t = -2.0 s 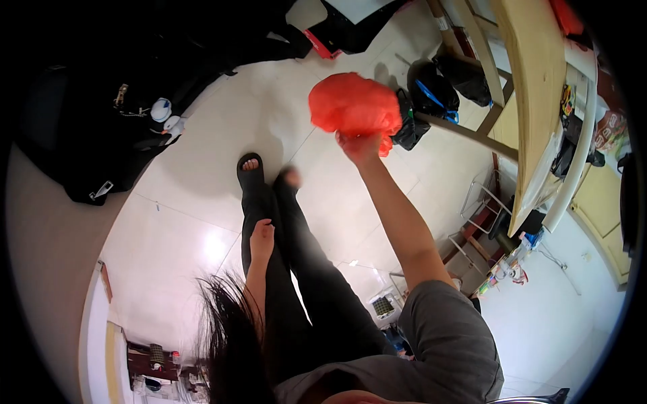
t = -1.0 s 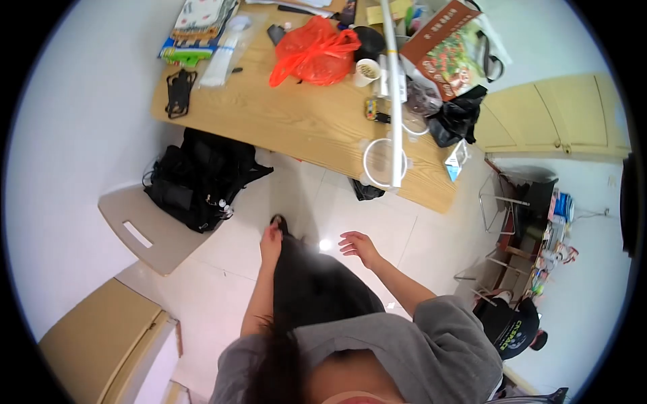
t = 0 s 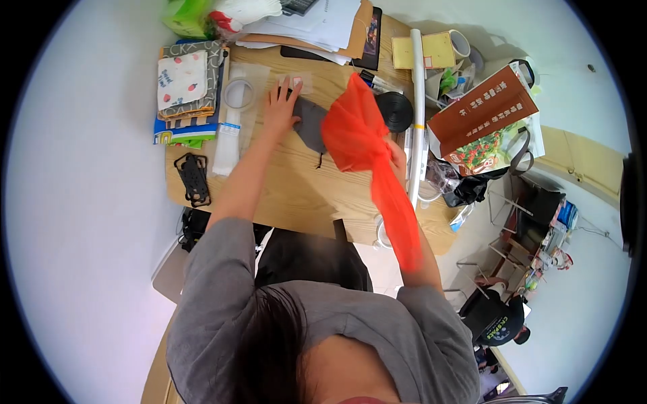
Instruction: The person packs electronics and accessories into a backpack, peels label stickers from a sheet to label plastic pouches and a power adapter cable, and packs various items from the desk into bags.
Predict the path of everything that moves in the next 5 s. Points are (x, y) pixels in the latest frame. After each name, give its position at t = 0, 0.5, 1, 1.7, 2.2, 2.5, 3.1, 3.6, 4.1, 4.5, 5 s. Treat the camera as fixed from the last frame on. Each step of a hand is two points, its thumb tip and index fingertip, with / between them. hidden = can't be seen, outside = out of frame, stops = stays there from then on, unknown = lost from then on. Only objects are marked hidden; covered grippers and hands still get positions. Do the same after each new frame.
red plastic bag with long twisted handles: (359, 136) (365, 174) (278, 81) stops
gray drawstring pouch: (308, 123) (290, 115) (200, 154) (334, 195) (346, 192) stops
bunch of marker pens: (378, 82) (378, 82) (378, 82) (378, 82) (376, 83) (376, 90) (370, 31) (384, 28) stops
clear zip bags with red-bordered label: hidden hidden hidden hidden hidden hidden (376, 80) (366, 69) (301, 122) (305, 142) (370, 156)
small clear bag with white label: hidden hidden hidden (343, 129) (354, 113) (354, 113) (354, 113) (354, 113) (351, 107) (357, 114) (366, 173)
left hand: (295, 113)/(296, 82) (276, 126)/(271, 123) (197, 167)/(196, 150) (347, 118)/(346, 119) (370, 84)/(378, 69) (363, 92)/(365, 78) (377, 44)/(362, 34) (348, 71)/(348, 70) (276, 125)/(276, 125) (284, 139)/(286, 139) (357, 150)/(360, 145)
right hand: (377, 152)/(372, 141) (379, 177)/(375, 166) (274, 99)/(283, 76) (362, 193)/(360, 182) (386, 83)/(387, 74) (396, 75)/(394, 75) (388, 69)/(400, 57) (399, 65)/(399, 60) (341, 119)/(346, 112) (356, 131)/(354, 131) (374, 160)/(376, 156)

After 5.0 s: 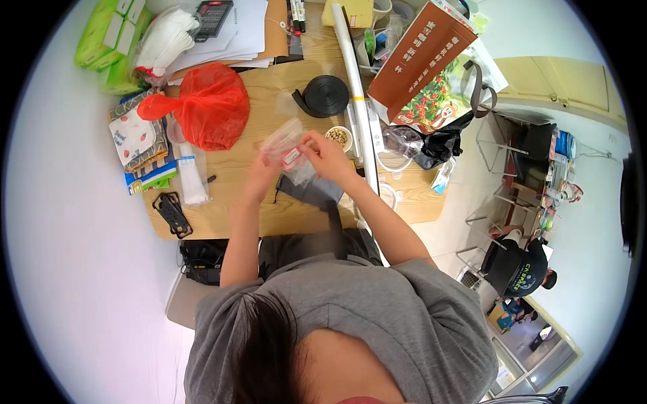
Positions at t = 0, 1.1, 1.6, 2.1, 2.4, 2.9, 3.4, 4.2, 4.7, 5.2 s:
clear zip bags with red-bordered label: (288, 151) (270, 111) (286, 57) (250, 99) (280, 178) (302, 239) (443, 307) (491, 311) (496, 273) (482, 240)
yellow label backing sheet: (349, 12) (349, 12) outside (333, 23) (318, 124) (320, 224) (449, 279) (485, 297) (486, 258) (471, 225)
red-bordered white label sticker: (350, 19) (350, 19) (344, 27) (335, 41) (314, 144) (312, 242) (441, 283) (488, 297) (488, 257) (472, 226)
left hand: (281, 148)/(286, 142) (264, 110)/(262, 103) (281, 55)/(274, 53) (247, 107)/(248, 97) (272, 163)/(280, 142) (292, 220)/(297, 215) (428, 291)/(436, 282) (479, 302)/(486, 299) (483, 264)/(488, 260) (467, 236)/(464, 229)
right hand: (303, 151)/(305, 147) (327, 75)/(326, 65) outside (357, 4)/outside (363, 128)/(363, 112) (343, 248)/(354, 230) (449, 296)/(465, 285) (489, 301)/(492, 298) (494, 257)/(494, 251) (458, 185)/(463, 173)

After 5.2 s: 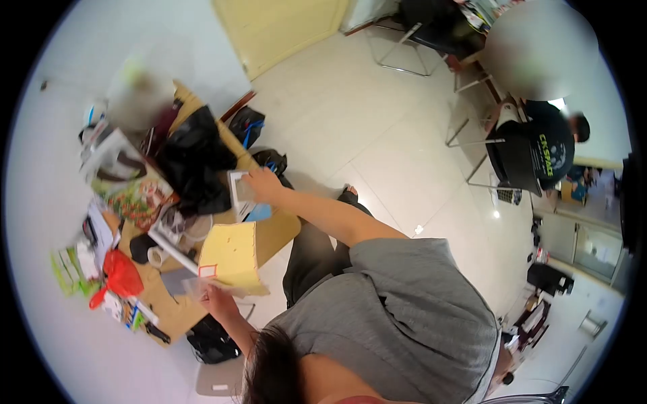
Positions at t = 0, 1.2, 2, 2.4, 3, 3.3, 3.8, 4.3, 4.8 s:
clear zip bags with red-bordered label: (200, 290) (478, 19) (483, 3) outside (500, 12) (517, 22) (522, 27) stops
yellow label backing sheet: (233, 259) (486, 40) (486, 15) (474, 4) (501, 14) (520, 25) stops
white and blue packaging box: (249, 196) hidden (488, 14) (468, 17) (476, 18) stops
red-bordered white label sticker: (207, 271) (481, 26) (483, 6) outside (499, 10) (518, 23) (521, 25) stops
left hand: (210, 285)/(208, 277) (480, 21)/(478, 23) (486, 7)/(482, 7) outside (499, 10)/(499, 10) (515, 22)/(517, 22) (520, 26)/(521, 26) stops
right hand: (256, 195)/(246, 180) (521, 97)/(517, 100) (487, 15)/(488, 10) (465, 12)/(464, 7) (546, 48)/(547, 49) (521, 26)/(521, 25) (524, 26)/(524, 26) stops

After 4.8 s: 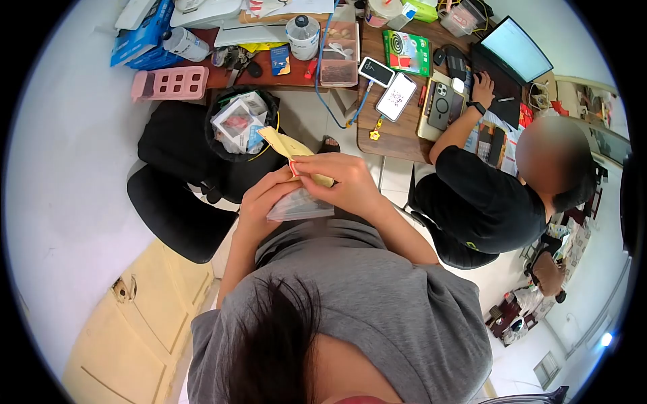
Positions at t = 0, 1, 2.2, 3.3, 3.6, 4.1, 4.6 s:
clear zip bags with red-bordered label: (300, 206) (305, 213) (297, 227) (273, 202) (250, 212) (237, 225) (237, 226)
yellow label backing sheet: (292, 155) (294, 160) (266, 179) (234, 150) (255, 153) (221, 170) (218, 168)
red-bordered white label sticker: (294, 169) (295, 176) (284, 186) (251, 171) (242, 167) (239, 171) (239, 196)
left hand: (296, 197)/(298, 180) (300, 206)/(301, 188) (294, 218)/(292, 199) (269, 189)/(262, 171) (250, 195)/(244, 180) (250, 213)/(246, 201) (243, 216)/(236, 202)
right hand: (305, 179)/(302, 169) (309, 186)/(302, 178) (299, 195)/(292, 187) (271, 172)/(269, 160) (274, 155)/(268, 127) (256, 174)/(243, 159) (252, 204)/(228, 176)

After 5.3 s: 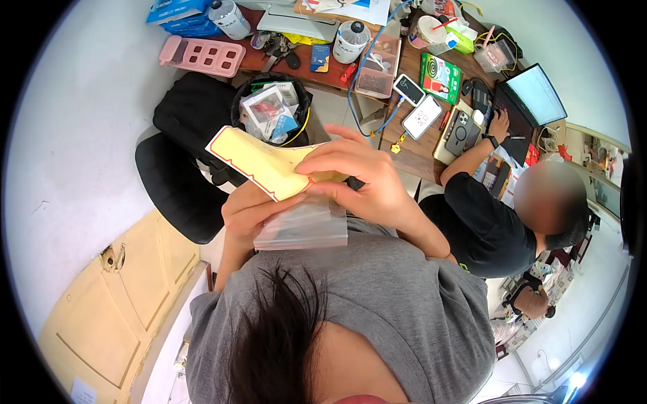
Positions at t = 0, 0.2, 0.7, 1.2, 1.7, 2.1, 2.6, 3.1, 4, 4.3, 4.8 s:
clear zip bags with red-bordered label: (302, 225) (301, 219) (282, 232) (293, 209) (298, 218) (295, 227) (295, 241) (298, 247) (299, 236) (284, 226) (239, 214)
yellow label backing sheet: (269, 165) (267, 168) (304, 193) (325, 191) (313, 179) (310, 183) (298, 179) (297, 196) (297, 182) (297, 180) (284, 184)
red-bordered white label sticker: (310, 184) (316, 172) hidden hidden hidden hidden hidden (329, 191) hidden hidden (283, 186)
left hand: (292, 212)/(299, 187) (297, 208)/(299, 181) (280, 203)/(282, 194) (293, 202)/(293, 180) (294, 201)/(290, 184) (290, 205)/(284, 190) (282, 220)/(272, 209) (286, 228)/(276, 217) (280, 225)/(275, 204) (265, 216)/(262, 196) (229, 204)/(224, 188)
right hand: (317, 183)/(306, 172) (313, 181)/(310, 168) (327, 175)/(325, 171) (341, 174)/(345, 169) (339, 180)/(344, 175) (332, 183)/(340, 175) (330, 191)/(334, 184) (330, 192)/(342, 191) (330, 196)/(337, 190) (322, 192)/(329, 186) (302, 185)/(307, 181)

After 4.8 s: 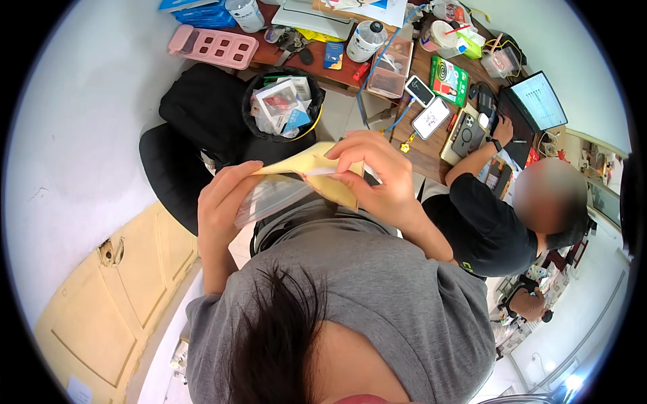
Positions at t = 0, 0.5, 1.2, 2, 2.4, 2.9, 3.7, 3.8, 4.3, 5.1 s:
clear zip bags with red-bordered label: (271, 200) (252, 120) (276, 112) (308, 80) (506, 65) stops
yellow label backing sheet: (315, 172) (269, 108) (258, 121) (272, 127) stops
red-bordered white label sticker: (320, 172) (302, 107) (252, 110) (385, 120) (483, 126) (508, 132) (502, 130) (499, 130) (482, 124) (474, 130)
left hand: (256, 190)/(254, 173) (246, 118)/(246, 116) (264, 120)/(263, 111) (286, 84)/(288, 85) (499, 60)/(500, 57) (498, 64)/(498, 59) (509, 62)/(515, 53) (516, 66)/(519, 60) (480, 122)/(477, 118) (471, 126)/(470, 124)
right hand: (338, 173)/(347, 167) (308, 114)/(311, 113) (256, 112)/(259, 113) (391, 125)/(382, 120) (487, 130)/(484, 133) (512, 137)/(508, 137) (505, 136)/(504, 135) (501, 136)/(500, 137) (486, 130)/(485, 131) (481, 136)/(481, 141)

